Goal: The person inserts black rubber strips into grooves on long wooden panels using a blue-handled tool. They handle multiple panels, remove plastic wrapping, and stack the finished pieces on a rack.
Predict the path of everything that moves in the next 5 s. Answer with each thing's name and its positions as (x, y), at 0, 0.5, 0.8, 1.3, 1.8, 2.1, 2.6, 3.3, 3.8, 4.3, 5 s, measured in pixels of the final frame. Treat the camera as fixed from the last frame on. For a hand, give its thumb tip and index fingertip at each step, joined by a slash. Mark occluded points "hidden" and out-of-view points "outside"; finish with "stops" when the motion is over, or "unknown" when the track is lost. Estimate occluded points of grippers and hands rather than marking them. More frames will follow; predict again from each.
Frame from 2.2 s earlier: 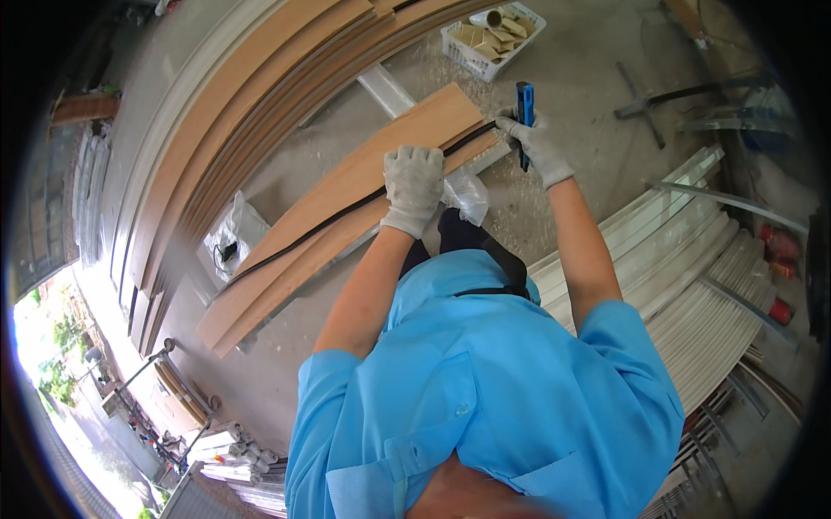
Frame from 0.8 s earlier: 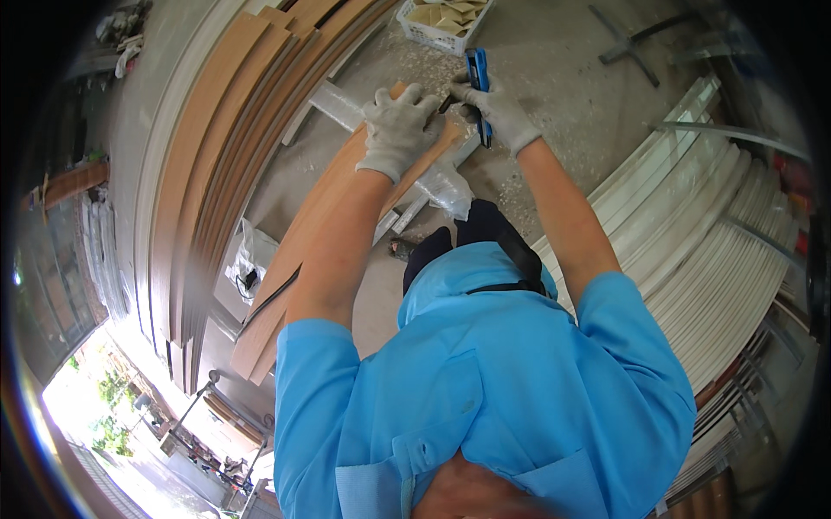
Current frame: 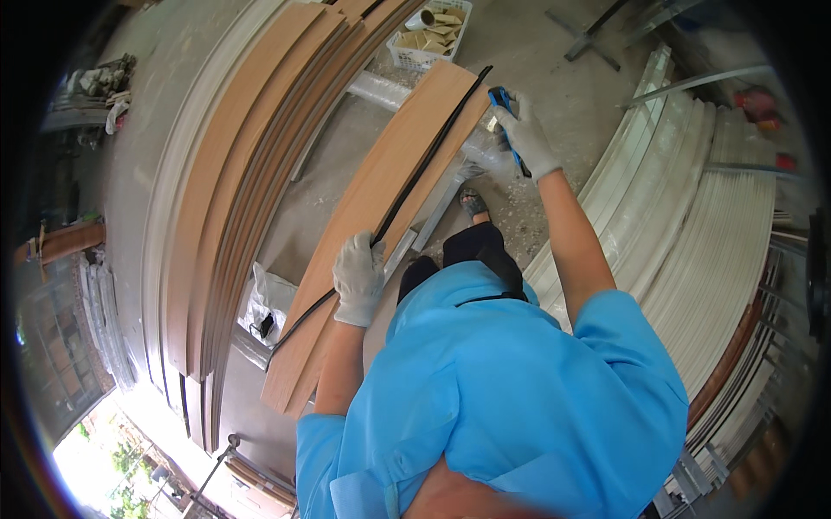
blue utility knife: (508, 127) (498, 88) (497, 91) (419, 199) (456, 140) (494, 84) (432, 175) (403, 219) (406, 219) (346, 319) (341, 331)
black rubber strip: (387, 223) (384, 251) (386, 252) (388, 259) (388, 232) (385, 237) (386, 238) (350, 287) (356, 288) (338, 308) (315, 355)
left hand: (381, 245)/(370, 244) (375, 278)/(366, 277) (378, 280)/(370, 276) (385, 278)/(378, 273) (380, 278)/(371, 275) (379, 283)/(368, 280) (382, 276)/(374, 273) (315, 357)/(316, 351) (323, 365)/(319, 361) (330, 360)/(327, 355) (293, 411)/(292, 403)
right hand: (497, 107)/(503, 99) (494, 90)/(500, 77) (495, 94)/(500, 82) (419, 207)/(425, 189) (454, 144)/(464, 132) (492, 84)/(503, 79) (432, 188)/(439, 171) (403, 225)/(410, 205) (404, 223)/(409, 204) (348, 327)/(352, 310) (339, 339)/(344, 319)

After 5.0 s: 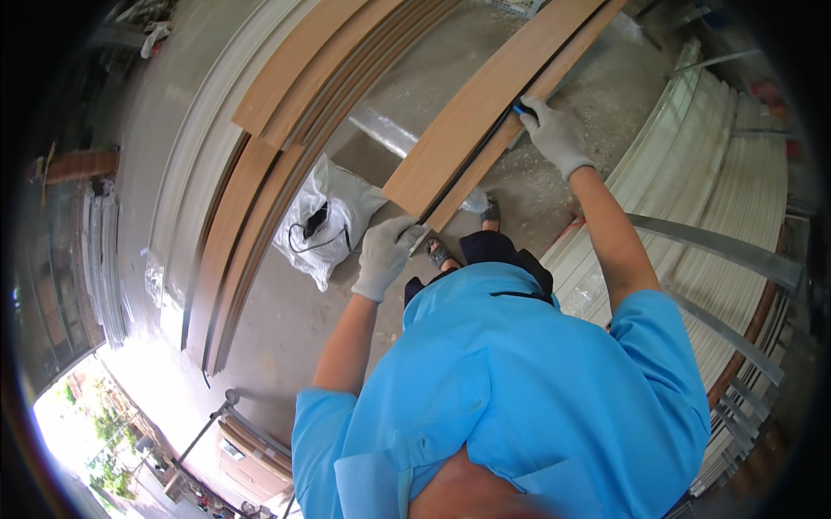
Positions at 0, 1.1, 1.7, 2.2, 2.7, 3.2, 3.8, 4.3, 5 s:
blue utility knife: (523, 110) (492, 146) (440, 211) (471, 173) (424, 264) (414, 290) (438, 264) (530, 284) (560, 134)
black rubber strip: (505, 114) (509, 113) (509, 115) (521, 95) (515, 102) (520, 95) (534, 82) (527, 86) (527, 86)
black rubber strip: (309, 247) (309, 247) (309, 247) (309, 247) (314, 275) (317, 279) (305, 274) (282, 270) (293, 199)
left hand: (420, 232)/(415, 226) (427, 233)/(423, 219) (424, 224)/(423, 210) (417, 215)/(416, 201) (403, 259)/(405, 241) (396, 285)/(401, 266) (400, 249)/(403, 249) (313, 243)/(322, 250) (217, 133)/(232, 141)
right hand: (525, 114)/(527, 100) (496, 153)/(500, 137) (442, 226)/(447, 208) (471, 180)/(479, 165) (422, 244)/(422, 229) (429, 315)/(415, 287) (441, 283)/(454, 276) (526, 289)/(538, 295) (557, 143)/(556, 146)

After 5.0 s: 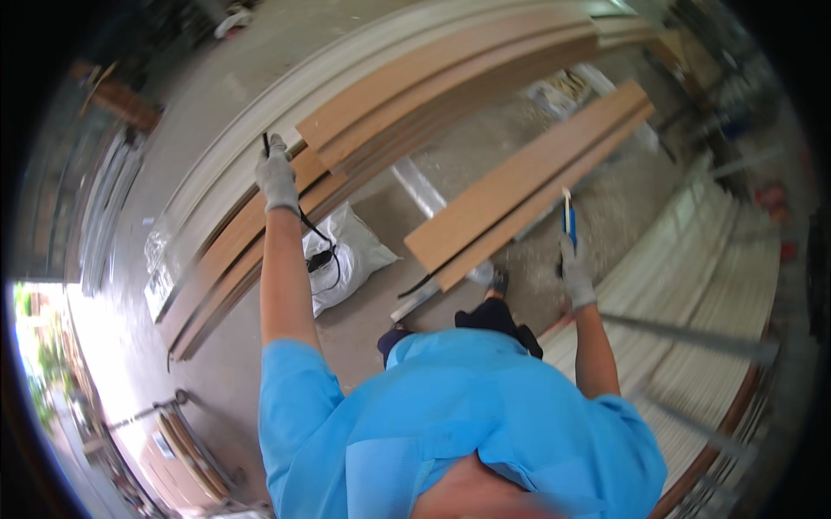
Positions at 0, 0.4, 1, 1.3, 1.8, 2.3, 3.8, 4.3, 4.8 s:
blue utility knife: (569, 227) (597, 163) (553, 58) (593, 98) (611, 142) (582, 101) (613, 145) (668, 117) (663, 111)
black rubber strip: (312, 227) (317, 239) (330, 232) (293, 256) (345, 261) (357, 263) (492, 151) (596, 110) (609, 111)
long grooved wooden panel: (428, 67) (433, 65) (448, 68) (507, 112) (528, 166) (522, 174) (525, 153) stops
left hand: (275, 134)/(284, 148) (297, 130)/(289, 153) (283, 158)/(281, 173) (320, 220)/(316, 231) (376, 237)/(372, 254) (380, 246)/(375, 252) (556, 134)/(557, 117) (636, 120)/(628, 117) (637, 110)/(635, 109)
right hand: (564, 235)/(562, 238) (585, 170)/(585, 170) (536, 47)/(535, 46) (572, 99)/(578, 95) (593, 144)/(595, 142) (583, 106)/(588, 106) (596, 126)/(590, 127) (656, 111)/(655, 110) (651, 104)/(651, 103)

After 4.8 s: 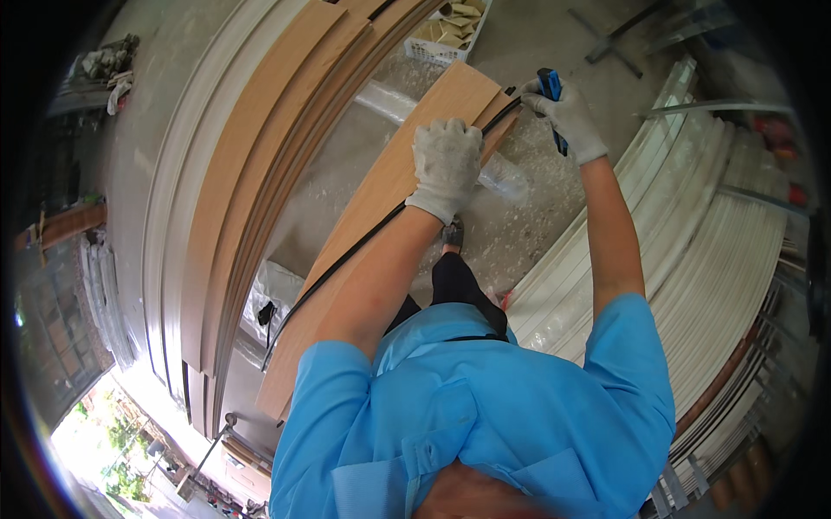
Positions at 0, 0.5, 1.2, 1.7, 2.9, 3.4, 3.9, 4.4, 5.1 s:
blue utility knife: (553, 104) (540, 81) (538, 81) (536, 83) (519, 78) (529, 95) (529, 90) (530, 86) (529, 97)
black rubber strip: (379, 226) (355, 240) (328, 265) (319, 276) (349, 237) (369, 250) (375, 233) (376, 228) (348, 258)
left hand: (476, 143)/(471, 144) (476, 119)/(464, 86) (469, 131)/(453, 88) (468, 126)/(454, 80) (457, 139)/(441, 114) (447, 192)/(438, 183) (442, 172)/(433, 176) (447, 169)/(434, 180) (455, 144)/(435, 118)
right hand: (525, 96)/(526, 92) (512, 78)/(512, 70) (511, 78)/(510, 73) (513, 81)/(510, 74) (490, 84)/(494, 72) (499, 89)/(497, 77) (500, 84)/(498, 73) (501, 87)/(499, 76) (501, 89)/(501, 81)

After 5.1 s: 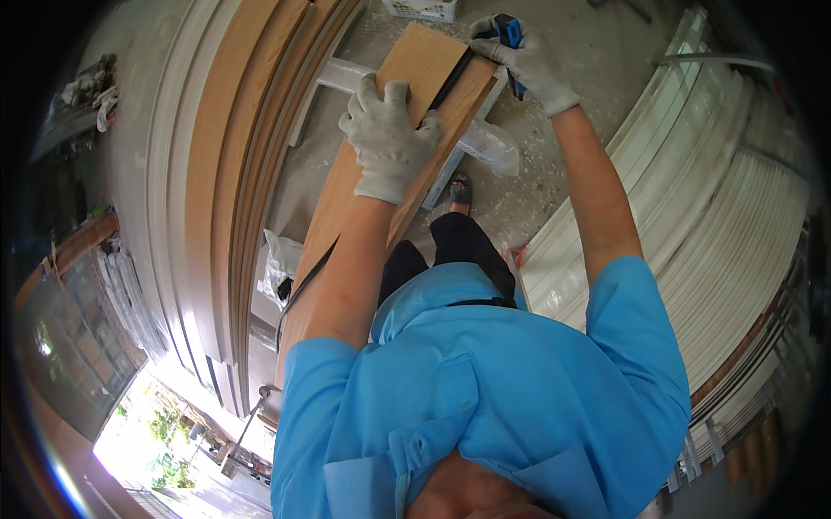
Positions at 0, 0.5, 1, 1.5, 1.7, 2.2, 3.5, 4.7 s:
blue utility knife: (512, 49) (510, 51) (512, 48) (507, 48) (507, 44) (549, 77) (489, 71) (434, 153)
black rubber strip: (331, 249) (308, 277) (393, 154) (453, 66) (351, 211) (343, 226) (327, 267) (380, 240)
left hand: (429, 114)/(401, 89) (438, 96)/(412, 70) (451, 70)/(454, 32) (450, 84)/(427, 53) (422, 142)/(408, 128) (402, 155)/(395, 141) (399, 201)/(391, 195) (389, 266)/(382, 255)
right hand: (476, 44)/(476, 35) (473, 43)/(474, 31) (471, 34)/(477, 27) (471, 39)/(470, 25) (468, 39)/(469, 25) (529, 45)/(529, 32) (487, 75)/(500, 57) (432, 166)/(441, 140)

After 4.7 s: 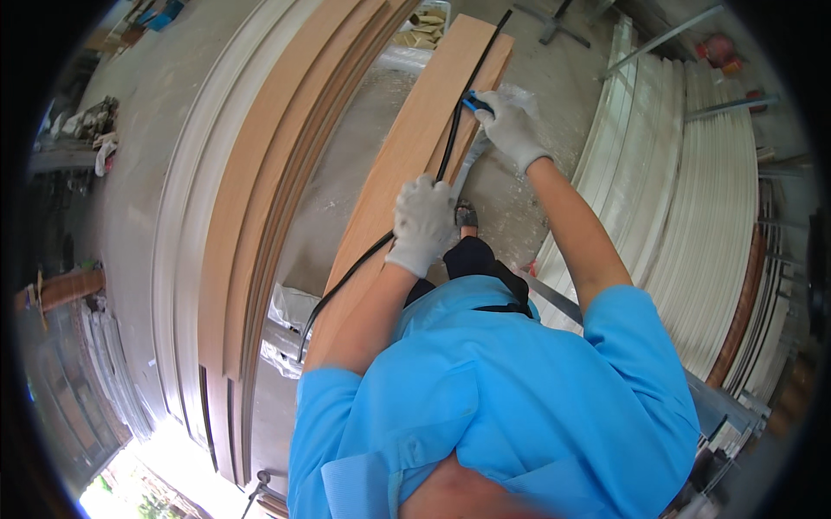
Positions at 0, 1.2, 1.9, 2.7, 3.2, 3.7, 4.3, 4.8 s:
blue utility knife: (476, 104) (476, 95) (473, 113) (413, 248) (413, 252) (417, 246) (371, 348) (362, 369)
black rubber strip: (439, 176) (381, 260) (396, 274) (365, 319) (372, 310) (369, 316) (350, 366) (350, 365)
left hand: (449, 203)/(440, 195) (356, 308)/(356, 306) (385, 309)/(375, 305) (355, 351)/(353, 339) (336, 418)/(333, 412) (339, 414)/(333, 407) (340, 411)/(336, 405) (338, 406)/(339, 396)
right hand: (478, 111)/(479, 96) (476, 102)/(478, 84) (471, 116)/(473, 101) (413, 255)/(412, 234) (412, 259)/(409, 235) (411, 250)/(411, 225) (373, 357)/(374, 339) (366, 378)/(365, 361)

